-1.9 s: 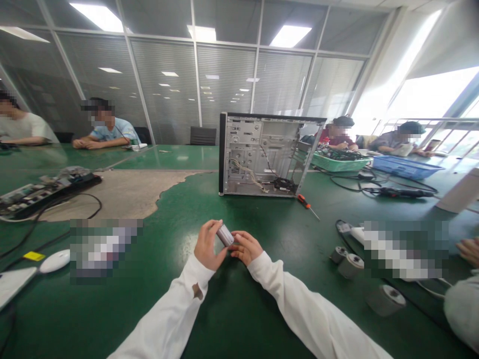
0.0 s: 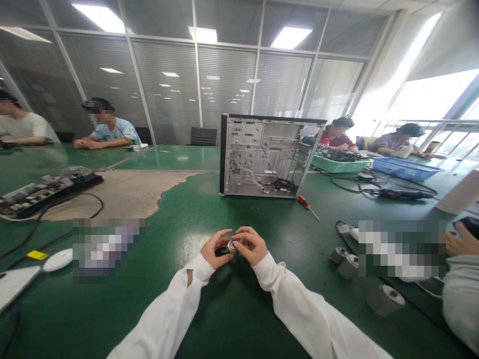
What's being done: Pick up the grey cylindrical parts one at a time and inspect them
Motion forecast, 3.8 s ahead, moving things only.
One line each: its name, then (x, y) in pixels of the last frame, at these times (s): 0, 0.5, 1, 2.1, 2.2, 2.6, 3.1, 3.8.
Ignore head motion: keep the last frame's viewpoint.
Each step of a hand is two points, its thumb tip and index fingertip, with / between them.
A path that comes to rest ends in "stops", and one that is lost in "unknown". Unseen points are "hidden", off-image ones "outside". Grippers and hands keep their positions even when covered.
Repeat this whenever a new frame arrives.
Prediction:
grey metal cylinder: (232, 248) (228, 244) (223, 237) (225, 241) (226, 242) (226, 243) (228, 248) (249, 275)
left hand: (233, 257)/(232, 232) (228, 250)/(226, 229) (222, 248)/(219, 226) (222, 254)/(223, 231) (222, 255)/(225, 232) (222, 255)/(225, 233) (219, 257)/(227, 235) (243, 281)/(247, 252)
right hand: (236, 244)/(233, 239) (244, 237)/(241, 236) (247, 243)/(244, 239) (247, 245)/(244, 244) (247, 245)/(244, 244) (246, 245)/(242, 243) (248, 242)/(246, 242) (254, 289)/(248, 281)

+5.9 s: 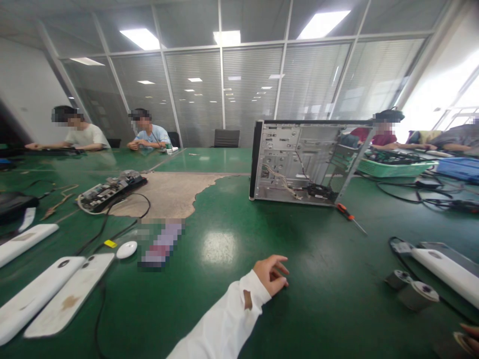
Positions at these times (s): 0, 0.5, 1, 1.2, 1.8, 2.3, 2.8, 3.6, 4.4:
grey metal cylinder: hidden hidden (455, 343) (464, 346) stops
grey metal cylinder: hidden hidden hidden hidden outside (356, 314) (261, 245) (265, 243) (258, 239)
left hand: (285, 283)/(289, 261) (285, 283)/(288, 261) (285, 278)/(287, 258) (285, 276)/(287, 257) (285, 275)/(287, 257) (280, 271)/(281, 253) (261, 253)/(257, 231) (270, 251)/(258, 230) (253, 236)/(252, 230)

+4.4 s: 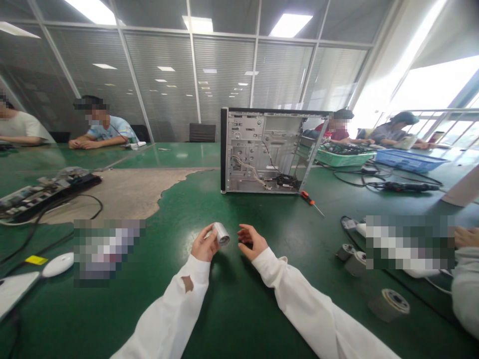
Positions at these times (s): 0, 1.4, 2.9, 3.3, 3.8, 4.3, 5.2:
grey metal cylinder: (222, 233) (230, 241) (232, 243) (272, 277) (366, 277) (362, 278) (362, 278)
left hand: (216, 231)/(217, 225) (226, 254)/(226, 229) (219, 253)/(224, 228) (226, 255)/(231, 229) stops
right hand: (241, 246)/(239, 227) (252, 239)/(250, 238) (236, 254)/(237, 229) (266, 283)/(262, 264) (329, 283)/(320, 263) (255, 252)/(248, 247) (370, 265)/(356, 257)

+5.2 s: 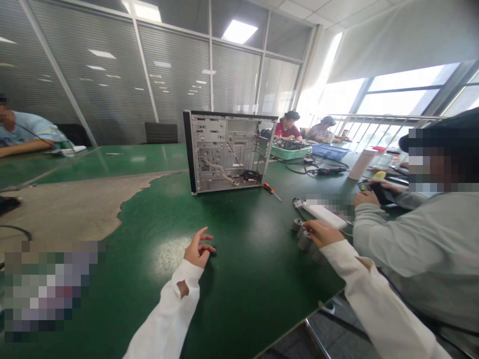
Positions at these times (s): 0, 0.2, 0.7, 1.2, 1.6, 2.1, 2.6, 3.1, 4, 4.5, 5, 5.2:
grey metal cylinder: (318, 254) (318, 254) (321, 253) (267, 254) (201, 236) (201, 234) (206, 238) (204, 240) (210, 238) (206, 236) (207, 244) (206, 245)
left hand: (206, 252)/(207, 230) (207, 251)/(207, 229) (207, 251)/(206, 230) (206, 253)/(206, 230) (202, 246)/(196, 226) (203, 238)/(199, 226) (203, 236)/(199, 229) (199, 235)/(200, 233) (210, 241)/(202, 233) (200, 234)/(200, 233) (210, 242)/(202, 235) (211, 244)/(201, 235)
right hand: (311, 231)/(303, 228) (312, 231)/(304, 227) (320, 243)/(315, 234) (269, 255)/(259, 243) (217, 239)/(215, 218) (221, 236)/(215, 223) (214, 251)/(209, 225) (209, 250)/(210, 226) (213, 250)/(215, 223) (211, 252)/(215, 221) (210, 259)/(210, 227) (209, 263)/(207, 231)

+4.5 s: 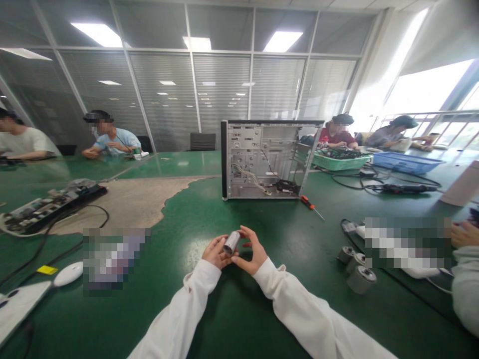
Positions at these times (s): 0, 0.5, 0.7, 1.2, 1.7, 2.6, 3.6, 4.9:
grey metal cylinder: (232, 242) (232, 251) (231, 252) (233, 246) (229, 244) (220, 242) (221, 243) (230, 248)
left hand: (227, 238)/(227, 237) (235, 249)/(228, 240) (237, 252)/(227, 240) (239, 255)/(230, 236) (232, 249)/(229, 246) (216, 238)/(228, 238) (228, 246)/(218, 228) (232, 258)/(228, 236)
right hand: (235, 260)/(242, 228) (234, 267)/(236, 234) (233, 271)/(233, 237) (245, 253)/(246, 227) (246, 245)/(249, 228) (244, 247)/(246, 231) (243, 248)/(245, 231) (248, 243)/(246, 241)

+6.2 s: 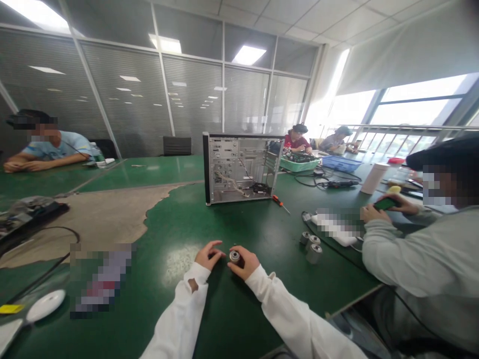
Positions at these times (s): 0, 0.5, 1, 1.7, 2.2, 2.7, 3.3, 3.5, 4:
grey metal cylinder: (236, 259) (338, 266) (336, 259) stops
grey metal cylinder: (314, 253) (314, 253) (314, 253) (314, 253) (314, 253) (314, 253) (314, 256) (303, 259) (222, 246)
right hand: (232, 266)/(231, 252) (331, 269)/(340, 258) (249, 256)/(240, 245) (335, 250)/(334, 245) (339, 254)/(339, 253) (340, 255)/(342, 257) (315, 254)/(314, 247) (304, 258)/(301, 251) (229, 258)/(227, 233)

